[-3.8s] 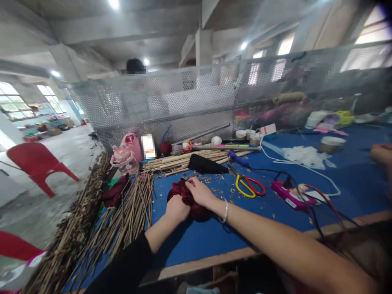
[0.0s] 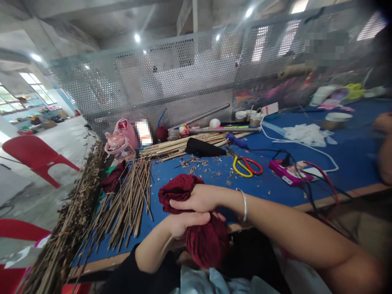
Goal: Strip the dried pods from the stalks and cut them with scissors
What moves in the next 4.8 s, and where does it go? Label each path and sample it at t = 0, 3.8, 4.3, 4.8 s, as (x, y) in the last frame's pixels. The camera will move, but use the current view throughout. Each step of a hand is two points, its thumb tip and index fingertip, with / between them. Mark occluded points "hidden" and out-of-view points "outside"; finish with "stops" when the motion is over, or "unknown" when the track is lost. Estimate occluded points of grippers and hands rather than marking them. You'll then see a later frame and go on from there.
maroon cloth with dried pods: (196, 220) (156, 151) (152, 169) (166, 169)
right hand: (172, 202)/(179, 199) (162, 171)/(156, 149) (158, 177)/(158, 172) (181, 179)/(181, 159)

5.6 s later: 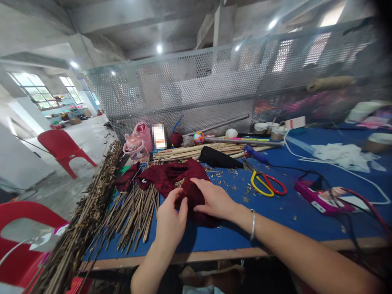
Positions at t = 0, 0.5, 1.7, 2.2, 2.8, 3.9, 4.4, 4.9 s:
maroon cloth with dried pods: (181, 183) (192, 202) (200, 206) stops
tied bundle of dried stalks: hidden hidden hidden hidden (99, 194) (164, 198) (160, 199) (168, 195)
left hand: (184, 201)/(182, 191) (163, 234)/(168, 228) (179, 170)/(184, 167) unknown
right hand: (196, 206)/(191, 181) (230, 187)/(228, 181) (231, 174)/(228, 173) (227, 175)/(227, 174) (228, 175)/(228, 174) (204, 173)/(209, 155) (191, 177)/(191, 179) (203, 162)/(205, 153)

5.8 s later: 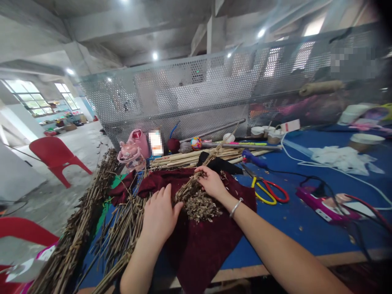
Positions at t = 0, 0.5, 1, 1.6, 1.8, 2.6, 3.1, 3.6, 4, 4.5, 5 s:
left hand: (179, 203)/(172, 185) (169, 215)/(170, 204) (169, 209)/(171, 201) (167, 203)/(167, 196) (167, 203)/(166, 195) (172, 209)/(172, 200) (173, 205)/(172, 197) (175, 207)/(173, 195) (176, 206)/(174, 196) (170, 202)/(169, 195) (174, 204)/(173, 195)
right hand: (198, 178)/(195, 173) (200, 168)/(201, 166) (195, 172)/(196, 176) (197, 180)/(198, 183) (200, 181)/(202, 176) (195, 177)/(192, 176) (188, 197)/(184, 200) (178, 192)/(183, 173) (182, 186)/(181, 182) (186, 193)/(183, 197) (179, 201)/(187, 190)

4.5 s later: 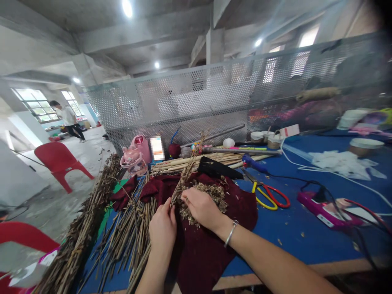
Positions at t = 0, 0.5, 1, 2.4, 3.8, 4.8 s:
tied bundle of dried stalks: (170, 209) (173, 210) (173, 210) (178, 206) stops
left hand: (171, 207)/(170, 199) (175, 209)/(174, 200) (174, 207)/(175, 202) (176, 206)/(177, 207) (179, 215)/(181, 207) (179, 217)/(180, 210)
right hand: (186, 197)/(184, 201) (180, 205)/(188, 195) (187, 201)/(189, 204) (199, 189)/(202, 178) (192, 184)/(192, 182) (210, 155)/(212, 153)

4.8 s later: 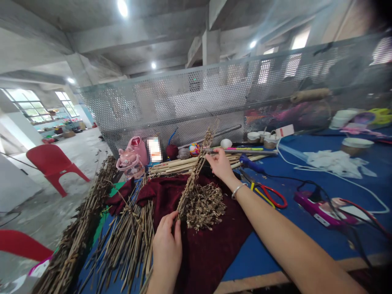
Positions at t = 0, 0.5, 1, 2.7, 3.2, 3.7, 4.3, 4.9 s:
tied bundle of dried stalks: (179, 210) (179, 214) (180, 218) (194, 208) (195, 209) (195, 208) (198, 210) (193, 212)
left hand: (177, 221)/(179, 213) (177, 219)/(175, 209) (177, 212)/(178, 208) (173, 182)/(180, 179) (143, 211)/(138, 205) (202, 186)/(201, 180) (184, 185)/(185, 183) (197, 190)/(197, 188)
right hand: (207, 156)/(210, 154) (198, 181)/(200, 182) (190, 185)/(194, 192) (201, 192)/(202, 183) (201, 193)/(201, 184) (197, 197)/(198, 186) (201, 195)/(201, 184) (197, 201)/(195, 189)

